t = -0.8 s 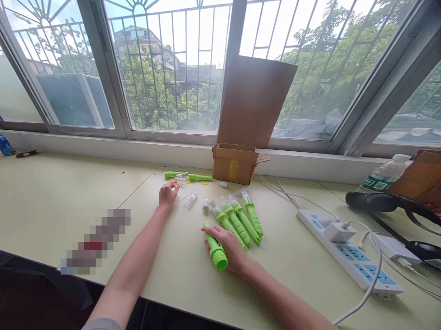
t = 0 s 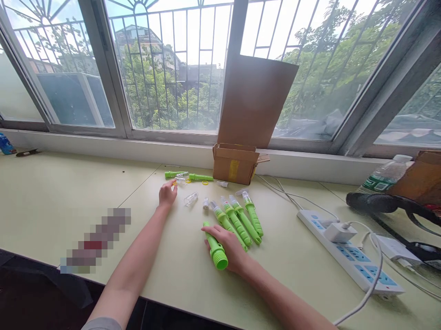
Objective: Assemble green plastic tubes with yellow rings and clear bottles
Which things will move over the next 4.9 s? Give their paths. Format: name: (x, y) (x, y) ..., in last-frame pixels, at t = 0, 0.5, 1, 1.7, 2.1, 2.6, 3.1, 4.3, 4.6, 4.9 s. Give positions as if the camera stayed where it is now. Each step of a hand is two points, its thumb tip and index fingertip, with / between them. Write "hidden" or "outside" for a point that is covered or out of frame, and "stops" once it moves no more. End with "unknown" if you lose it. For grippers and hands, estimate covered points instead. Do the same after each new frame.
small yellow ring: (174, 186) (172, 184) (173, 185) (173, 185) (177, 185) (182, 187) (182, 187) (194, 193) (190, 194) (188, 194)
left hand: (176, 186)/(177, 181) (175, 186)/(175, 179) (174, 186)/(176, 181) (175, 186)/(177, 180) (178, 186)/(178, 186) (173, 186)/(178, 181) (177, 187)/(181, 183) (196, 196)/(195, 197) (190, 196)/(190, 199) (189, 195)/(191, 196)

